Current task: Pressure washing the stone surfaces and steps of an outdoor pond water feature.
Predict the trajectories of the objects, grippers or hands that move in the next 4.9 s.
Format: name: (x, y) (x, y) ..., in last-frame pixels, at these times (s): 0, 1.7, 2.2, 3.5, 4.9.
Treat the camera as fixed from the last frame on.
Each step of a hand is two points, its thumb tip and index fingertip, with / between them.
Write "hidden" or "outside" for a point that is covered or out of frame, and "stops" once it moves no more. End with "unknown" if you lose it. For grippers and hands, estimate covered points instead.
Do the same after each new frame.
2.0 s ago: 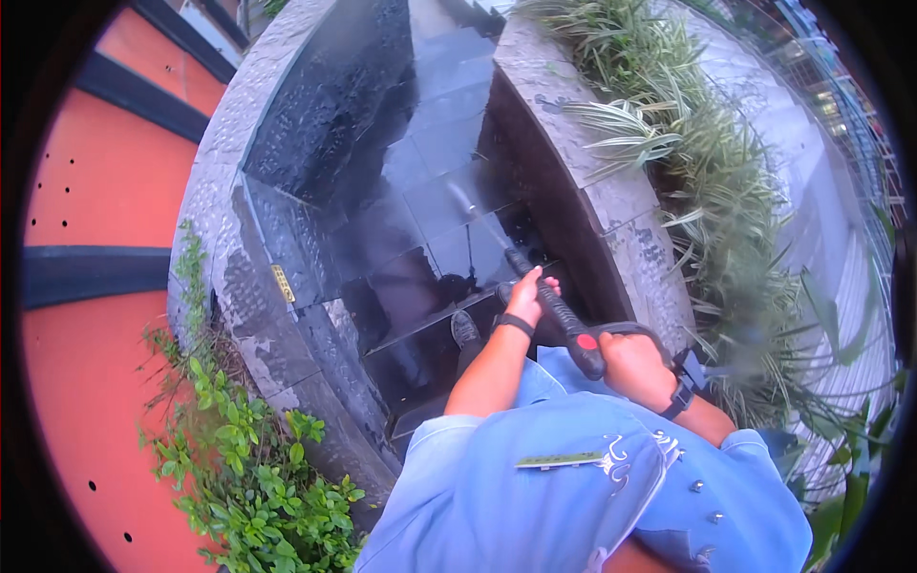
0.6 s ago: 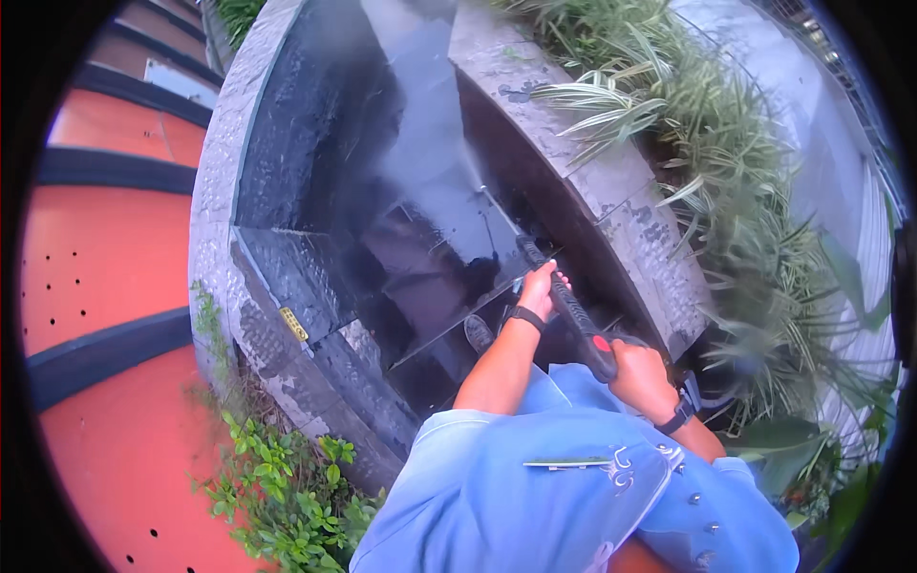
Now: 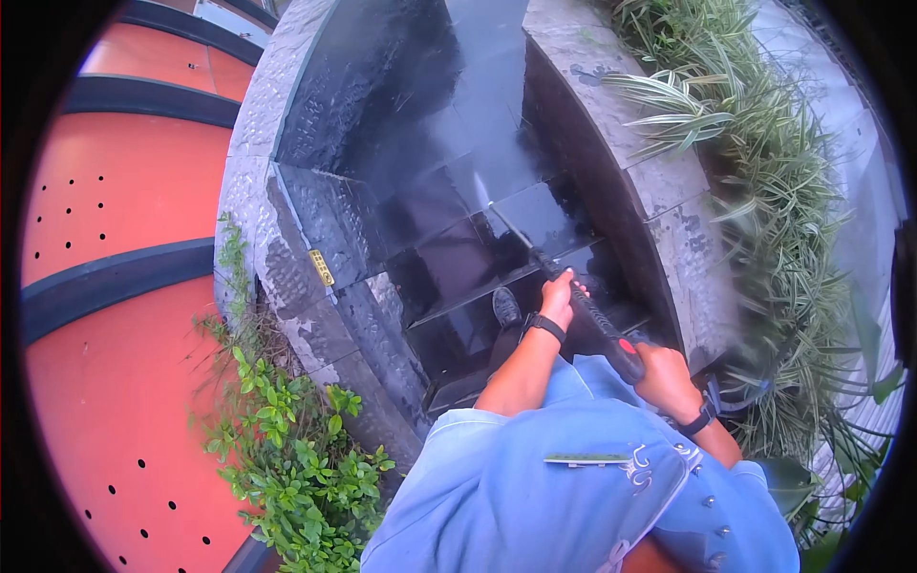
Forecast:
black pressure washer gun: (580, 299) (675, 358) (705, 390) (691, 408) (775, 354)
left hand: (569, 269)/(571, 276) (660, 324)/(658, 329) (685, 346)/(683, 350) (663, 362)/(665, 366) (701, 332)/(706, 336)
right hand: (636, 371)/(640, 359) (705, 461)/(711, 459) (755, 468)/(757, 465) (785, 464)/(783, 447) (879, 350)/(873, 336)

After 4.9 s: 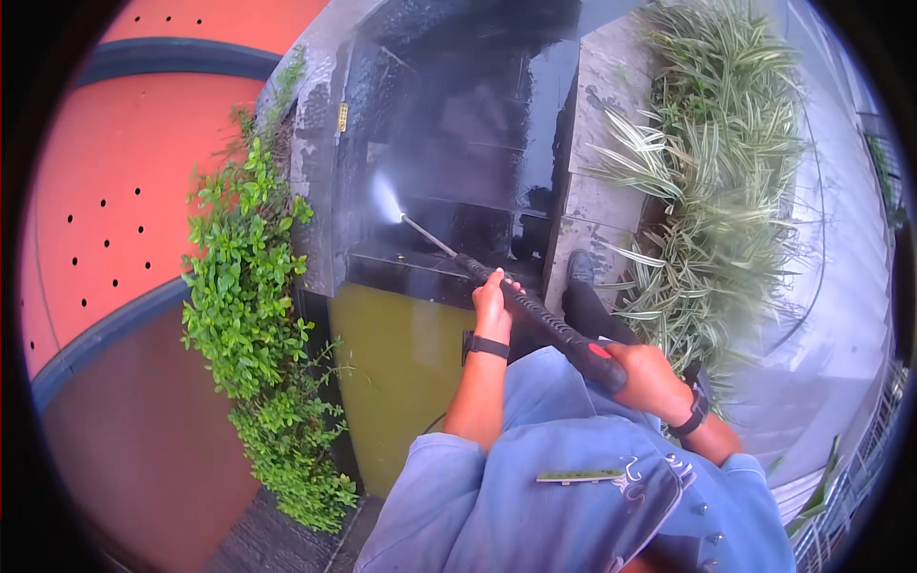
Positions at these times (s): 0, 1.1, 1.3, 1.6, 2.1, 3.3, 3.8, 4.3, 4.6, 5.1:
black pressure washer gun: (523, 304) (606, 362) (587, 374) (594, 376) (529, 369) (558, 334) (550, 345) (555, 358) (541, 330) (562, 310)
left hand: (502, 269)/(505, 275) (604, 310)/(609, 314) (586, 325)/(590, 328) (597, 327)/(602, 333) (505, 318)/(517, 324) (540, 295)/(550, 302) (528, 301)/(540, 305) (546, 310)/(554, 316) (530, 280)/(542, 286) (572, 259)/(573, 266)
right hand: (608, 377)/(610, 362) (660, 475)/(667, 465) (657, 478)/(662, 466) (654, 484)/(659, 468) (632, 444)/(613, 419) (669, 417)/(674, 407) (651, 422)/(652, 409) (651, 446)/(640, 419) (634, 443)/(633, 423) (625, 440)/(633, 429)

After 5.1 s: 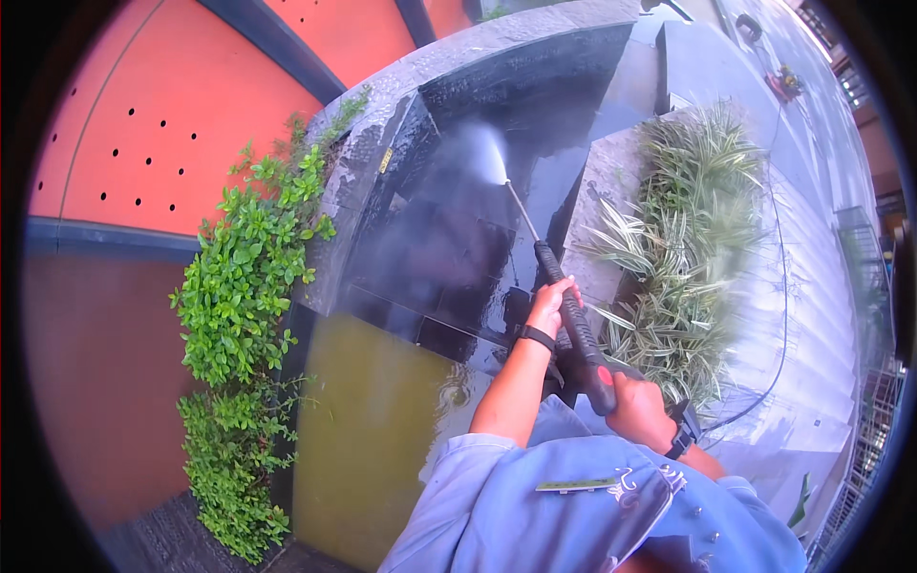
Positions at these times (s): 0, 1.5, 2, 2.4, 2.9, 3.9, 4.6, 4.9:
black pressure washer gun: (567, 304) (621, 173) (631, 209) (624, 273) (571, 256) (561, 282) (552, 234) (557, 222)
left hand: (574, 278)/(574, 284) (618, 160)/(613, 166) (625, 198)/(621, 204) (622, 270)/(620, 276) (577, 256)/(576, 262) (570, 294)/(567, 300) (558, 236)/(556, 241) (562, 224)/(560, 230)
right hand: (617, 405)/(624, 393) (667, 283)/(676, 265) (677, 306)/(684, 294) (676, 341)/(678, 332) (600, 295)/(603, 290) (591, 323)/(592, 320) (581, 275)/(582, 270) (589, 264)/(591, 260)

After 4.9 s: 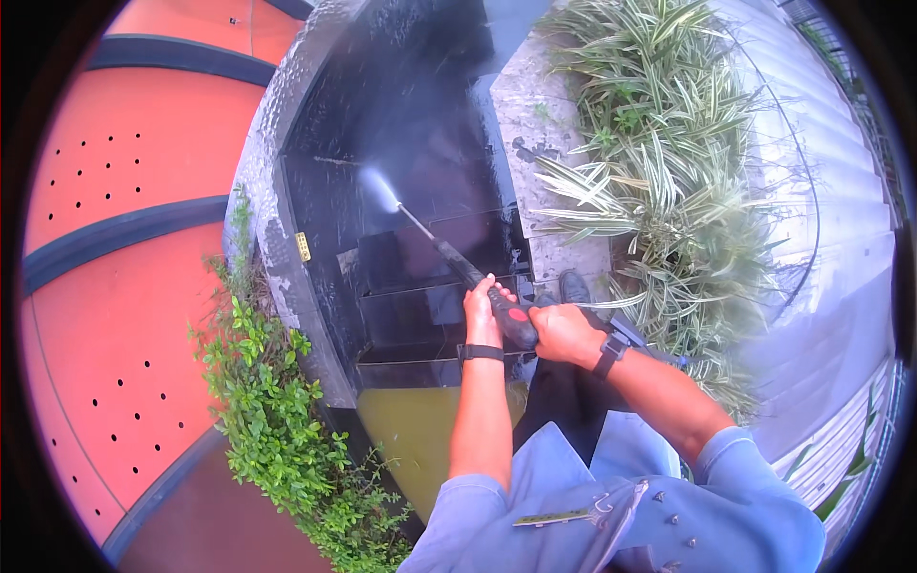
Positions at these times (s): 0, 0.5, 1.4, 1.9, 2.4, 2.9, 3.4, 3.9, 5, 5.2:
black pressure washer gun: (484, 286) (518, 223) (480, 128) (471, 122) (468, 112) (478, 101) (424, 124) (461, 107) (492, 18) (504, 8)
left hand: (494, 271)/(496, 280) (530, 220)/(530, 230) (491, 135)/(489, 143) (478, 125)/(477, 131) (476, 117)/(473, 123) (489, 108)/(489, 114) (430, 128)/(429, 134) (471, 112)/(470, 119) (498, 28)/(496, 34) (512, 18)/(511, 24)
right hand: (546, 336)/(546, 326) (558, 294)/(560, 289) (525, 160)/(524, 157) (502, 141)/(502, 139) (499, 131)/(500, 129) (511, 117)/(513, 116) (452, 136)/(452, 138) (479, 123)/(481, 125) (509, 28)/(509, 32) (516, 15)/(517, 19)

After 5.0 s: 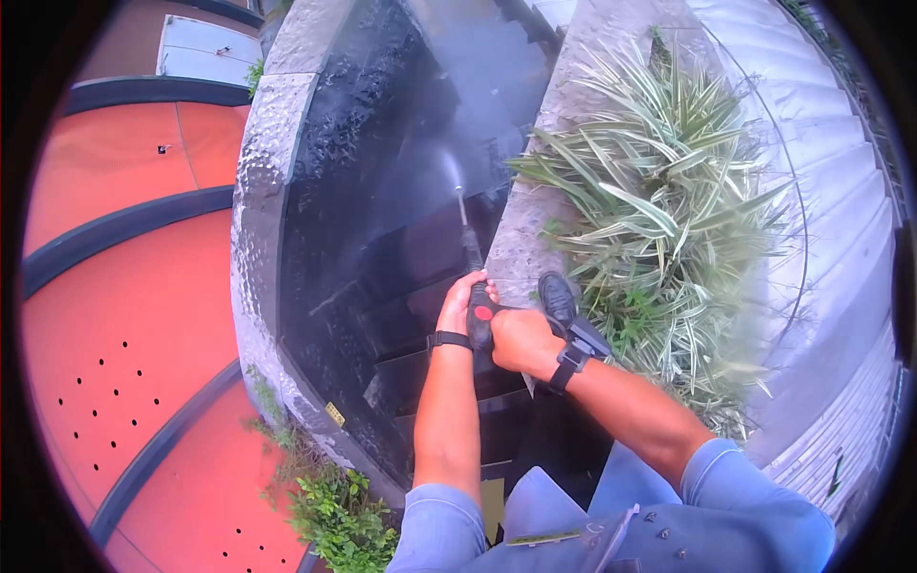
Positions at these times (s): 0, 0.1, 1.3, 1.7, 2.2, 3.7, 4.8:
black pressure washer gun: (477, 276) (490, 259) (501, 165) (423, 190) (489, 136) (526, 109) (482, 269)
left hand: (484, 272)/(484, 279) (501, 257)/(500, 264) (518, 164)/(518, 175) (439, 191)/(437, 199) (502, 141)/(502, 149) (501, 135)/(519, 145) (488, 362)/(492, 355)
right hand: (507, 343)/(507, 337) (514, 327)/(516, 322) (525, 236)/(528, 228) (467, 232)/(467, 228) (511, 188)/(514, 183) (558, 139)/(566, 142) (538, 259)/(546, 245)

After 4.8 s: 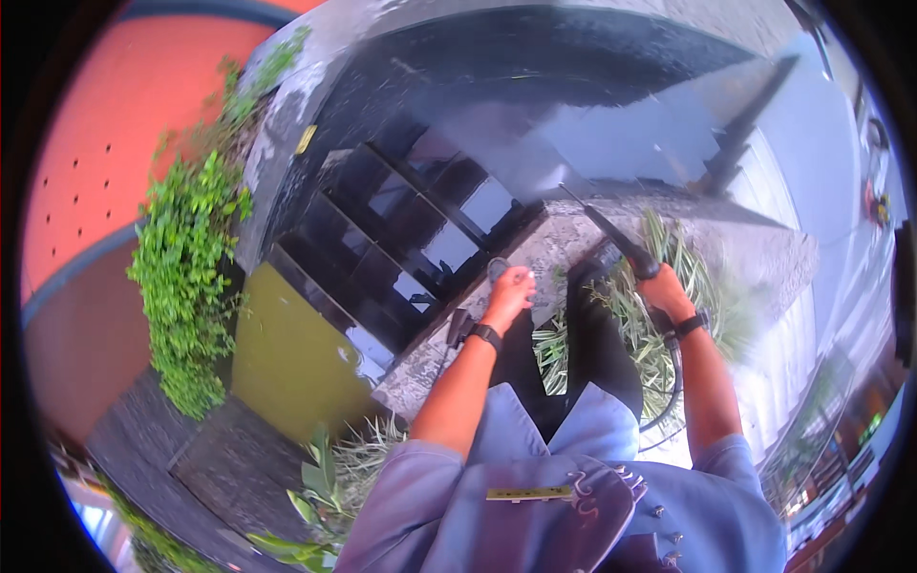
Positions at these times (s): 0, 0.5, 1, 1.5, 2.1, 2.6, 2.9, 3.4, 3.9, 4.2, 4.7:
black pressure washer gun: (616, 238) (525, 281) (480, 239) (440, 238) (446, 312) (422, 336) (419, 338) (366, 389) (362, 423) (364, 433) (355, 440)
left hand: (538, 275)/(536, 271) (532, 274)/(544, 282) (463, 337)/(469, 334) (421, 369)/(426, 364) (405, 417)/(412, 412) (410, 440)/(415, 434) (399, 438)/(403, 433) (387, 440)/(394, 436) (364, 412)/(377, 410) (372, 418)/(375, 417) (366, 430)/(368, 425)
right hand: (651, 283)/(655, 281) (572, 318)/(578, 309) (518, 271)/(530, 263) (477, 271)/(487, 260) (467, 333)/(477, 325) (443, 353)/(450, 342) (435, 365)/(443, 354) (382, 412)/(389, 401) (375, 462)/(382, 455) (374, 469)/(381, 464) (362, 479)/(367, 475)

